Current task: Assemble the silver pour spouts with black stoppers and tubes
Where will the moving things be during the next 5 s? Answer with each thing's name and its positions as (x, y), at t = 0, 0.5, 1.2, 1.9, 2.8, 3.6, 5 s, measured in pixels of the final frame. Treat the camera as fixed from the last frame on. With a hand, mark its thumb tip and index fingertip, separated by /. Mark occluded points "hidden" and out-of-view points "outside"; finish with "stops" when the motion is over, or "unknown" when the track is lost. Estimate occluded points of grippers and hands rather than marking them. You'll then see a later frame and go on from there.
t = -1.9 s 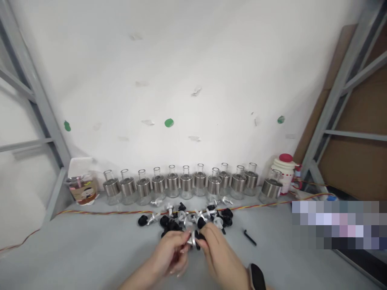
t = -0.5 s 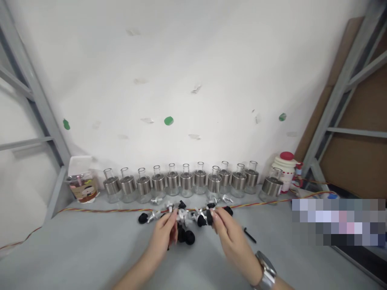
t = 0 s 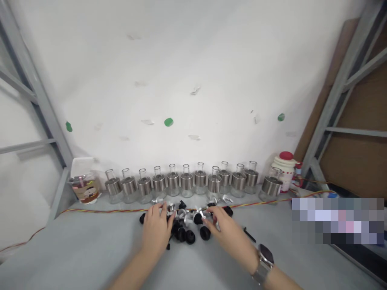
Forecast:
black round stopper: (205, 233) (208, 228) hidden hidden (195, 233) (187, 230) (184, 224)
silver pour spout: hidden hidden (186, 219) (190, 225) (188, 233) (187, 233) (183, 227)
black round stopper: (190, 237) (192, 235) (190, 228) hidden hidden hidden (190, 227)
left hand: (173, 212)/(168, 203) (190, 238)/(200, 223) (185, 227)/(189, 212) (189, 224)/(192, 214) (191, 221)/(195, 232) (195, 231)/(192, 231) (184, 216)/(187, 222)
right hand: (208, 219)/(206, 213) (211, 234)/(204, 228) (220, 220)/(218, 216) (202, 233)/(195, 213) (198, 239)/(195, 230) (193, 250)/(193, 222) (240, 231)/(246, 229)

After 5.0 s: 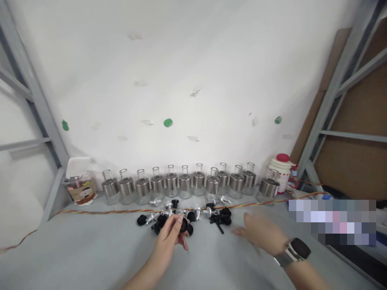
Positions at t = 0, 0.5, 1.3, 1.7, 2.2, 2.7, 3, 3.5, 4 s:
black round stopper: (183, 226) (183, 229) (183, 229) (183, 229) (184, 231) (184, 229) (192, 242) (198, 250) (194, 253)
silver pour spout: (182, 229) (186, 231) (186, 229) (186, 229) (187, 229) (187, 229) (192, 231) (198, 238) (194, 243)
left hand: (183, 218)/(186, 223) (189, 229)/(189, 225) (189, 230)/(188, 224) (189, 229)/(188, 224) (192, 231)/(191, 228) (189, 229)/(191, 226) (198, 241)/(191, 216) (205, 257)/(205, 237) (202, 252)/(204, 240)
right hand: (238, 232)/(244, 230) (229, 211)/(224, 210) (215, 213)/(215, 217) (216, 209)/(215, 213) (214, 218)/(212, 217) (214, 213)/(213, 215) (215, 207)/(212, 203) (201, 224)/(202, 228) (200, 227)/(192, 236)

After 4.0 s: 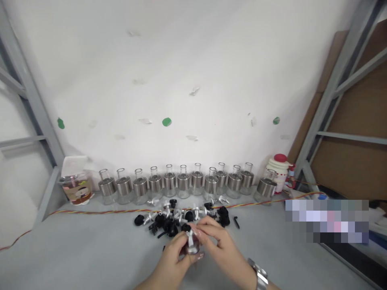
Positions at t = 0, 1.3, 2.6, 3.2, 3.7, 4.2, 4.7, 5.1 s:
silver pour spout: (192, 243) (184, 241) hidden hidden hidden hidden (190, 252) (192, 253)
short black bent tube: hidden (197, 234) (196, 247) (194, 247) (193, 245) (194, 242) (194, 238) (196, 239)
left hand: (200, 252)/(202, 240) (200, 240)/(195, 247) (191, 252)/(197, 251) (190, 252)/(197, 246) (193, 249)/(199, 252) (193, 241)/(195, 251) (191, 233)/(192, 246) (190, 236)/(198, 241)
right hand: (198, 227)/(190, 236) (198, 225)/(200, 230) (203, 240)/(205, 247) (201, 240)/(207, 253) (198, 238)/(206, 251) (199, 236)/(200, 234) (199, 234)/(199, 243) (202, 240)/(197, 241)

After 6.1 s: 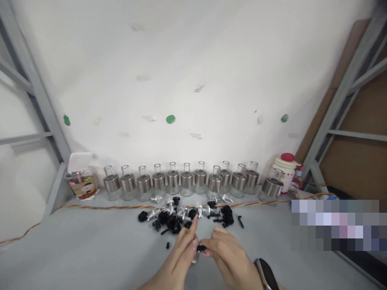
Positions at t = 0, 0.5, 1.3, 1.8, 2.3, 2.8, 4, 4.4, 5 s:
silver pour spout: (196, 255) (197, 251) (198, 245) (194, 252) (194, 251) hidden hidden (194, 257) (162, 220)
short black bent tube: (201, 248) (200, 247) (200, 241) (199, 240) (198, 242) (200, 249) (202, 245) (200, 242) (179, 237)
left hand: (193, 238)/(194, 218) (194, 241)/(195, 216) (193, 236)/(204, 226) (194, 235)/(205, 232) (193, 235)/(206, 232) (191, 241)/(202, 221) (194, 244)/(205, 222) (194, 242)/(204, 234) (194, 228)/(200, 243)
right hand: (209, 249)/(200, 247) (206, 248)/(199, 247) (204, 240)/(201, 245) (204, 240)/(200, 241) (205, 243)/(200, 245) (208, 253)/(200, 247) (208, 247)/(203, 248) (207, 242)/(206, 249) (212, 226)/(203, 234)

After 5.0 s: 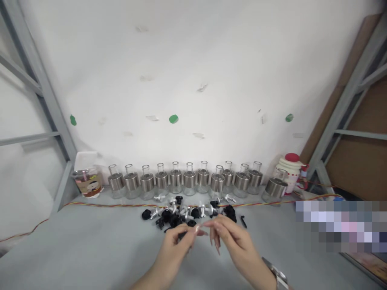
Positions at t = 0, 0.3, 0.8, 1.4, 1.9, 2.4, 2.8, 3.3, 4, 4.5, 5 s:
silver pour spout: (166, 217) (157, 207) (147, 196) (152, 198) stops
silver pour spout: hidden hidden hidden hidden (173, 209) (186, 212) (192, 221) (193, 224) (194, 224) (199, 228) (201, 232)
black round stopper: (192, 224) (192, 224) (192, 224) (192, 224) (203, 230) (202, 217) (202, 223) (200, 226) (194, 229) (197, 233) (200, 236)
left hand: (198, 226)/(203, 242) (195, 222)/(195, 222) (149, 199)/(149, 194) (184, 218)/(185, 210) (175, 211)/(176, 204) (182, 208)/(186, 208) (190, 218)/(192, 215) (192, 218)/(197, 215) (197, 233)/(199, 221) (196, 240)/(204, 228) (200, 240)/(207, 225)
right hand: (215, 225)/(207, 232) (217, 219)/(207, 223) (211, 221)/(202, 226) (208, 228)/(195, 217) (206, 232)/(200, 230) (207, 219)/(205, 215) (207, 227)/(205, 222) (205, 233)/(203, 228) (204, 240)/(204, 225) (199, 261)/(199, 246) (200, 252)/(202, 247)

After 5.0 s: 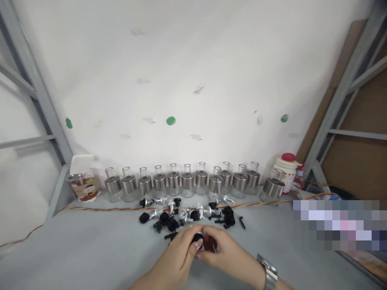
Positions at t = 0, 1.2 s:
black round stopper: (198, 238) (201, 248)
left hand: (198, 243)/(205, 228) (197, 251)/(203, 246)
right hand: (198, 255)/(200, 250) (198, 263)/(203, 264)

